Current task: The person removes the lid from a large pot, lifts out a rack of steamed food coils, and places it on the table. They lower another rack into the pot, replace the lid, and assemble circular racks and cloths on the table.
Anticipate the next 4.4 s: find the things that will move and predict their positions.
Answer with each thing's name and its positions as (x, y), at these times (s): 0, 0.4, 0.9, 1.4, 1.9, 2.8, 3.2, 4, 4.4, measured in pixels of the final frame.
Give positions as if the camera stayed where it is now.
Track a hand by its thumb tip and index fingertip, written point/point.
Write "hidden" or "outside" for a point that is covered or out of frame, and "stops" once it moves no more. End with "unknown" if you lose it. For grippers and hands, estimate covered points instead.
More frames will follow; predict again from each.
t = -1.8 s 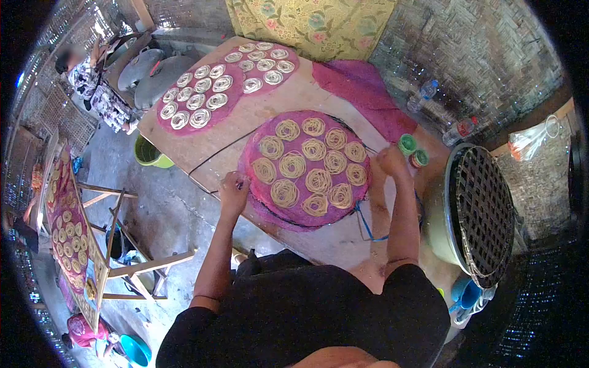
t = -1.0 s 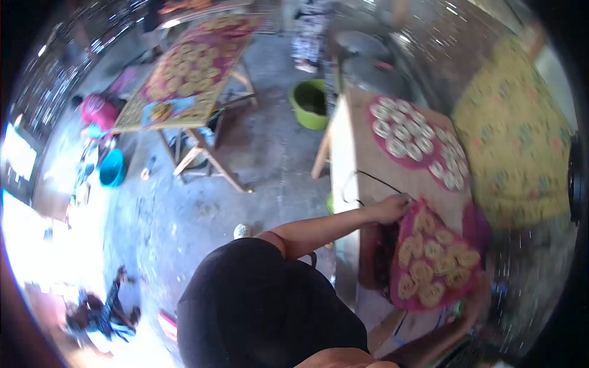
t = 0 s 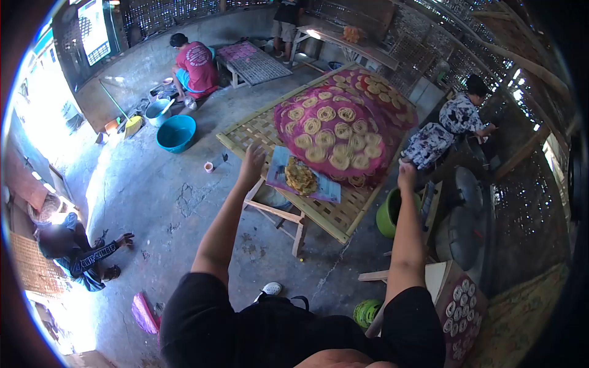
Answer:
blue paper with a lump of yellow dough: (302, 176) (302, 176) (302, 176) (302, 176) (269, 152) (247, 138) stops
left hand: (263, 159)/(258, 147) (213, 308)/(212, 309) (263, 182)/(264, 191) (262, 158)/(256, 159) (239, 141)/(233, 141) (216, 148)/(213, 154) (216, 168)/(219, 171) (349, 289)/(348, 286) outside/(437, 363)
right hand: (401, 166)/(404, 166) (347, 298)/(346, 299) (365, 264)/(362, 267) (330, 325)/(331, 324) (342, 326)/(342, 327) (341, 325)/(341, 327) (338, 323)/(337, 325) outside outside

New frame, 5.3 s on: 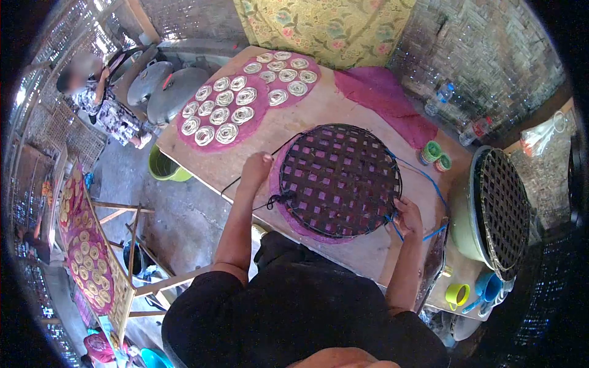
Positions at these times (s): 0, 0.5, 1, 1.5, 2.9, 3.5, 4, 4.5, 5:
round black woven rack with cord handles: (340, 180) (343, 188) (342, 192) (335, 196) stops
empty round pink mesh cloth: (324, 190) (324, 190) (297, 178) (196, 146) (225, 262) (334, 181) (335, 188) (335, 187) (335, 193)
left hand: (270, 159)/(267, 158) (262, 163)/(261, 164) (245, 159)/(240, 158) (146, 160)/(142, 156) (195, 244)/(190, 236) (285, 173)/(276, 172) (291, 198)/(287, 179) (291, 198)/(288, 181) (290, 216)/(287, 196)
right hand: (396, 200)/(393, 198) (404, 209)/(398, 205) (405, 216)/(399, 212) (393, 220)/(389, 218) (266, 289)/(268, 282) (311, 273)/(310, 268) (352, 255)/(349, 252) (370, 245)/(371, 236) (378, 249)/(378, 243)

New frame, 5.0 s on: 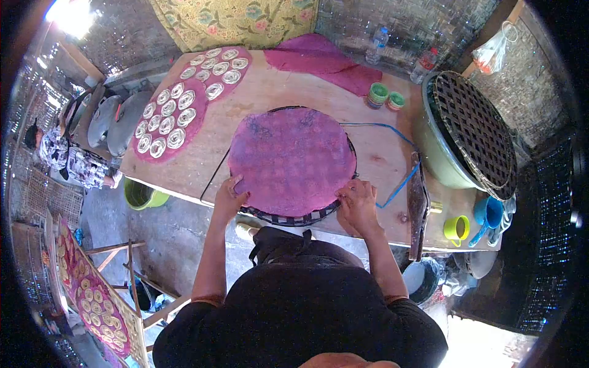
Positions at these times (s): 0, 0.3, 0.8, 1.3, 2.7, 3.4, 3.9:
round woven bamboo rack with tray lid: (473, 132) (473, 132) (473, 132) (473, 132) (488, 107) (311, 52) (324, 59)
left hand: (248, 194)/(240, 176) (250, 196)/(243, 179) (249, 195)/(241, 178) (243, 183)/(235, 162) (228, 191)/(221, 177) (190, 227)/(182, 218) (219, 182)/(214, 171)
right hand: (345, 200)/(342, 194) (346, 200)/(344, 195) (344, 201)/(339, 194) (401, 207)/(413, 194) (524, 160)/(523, 156) (338, 62)/(339, 61) (374, 161)/(373, 155)

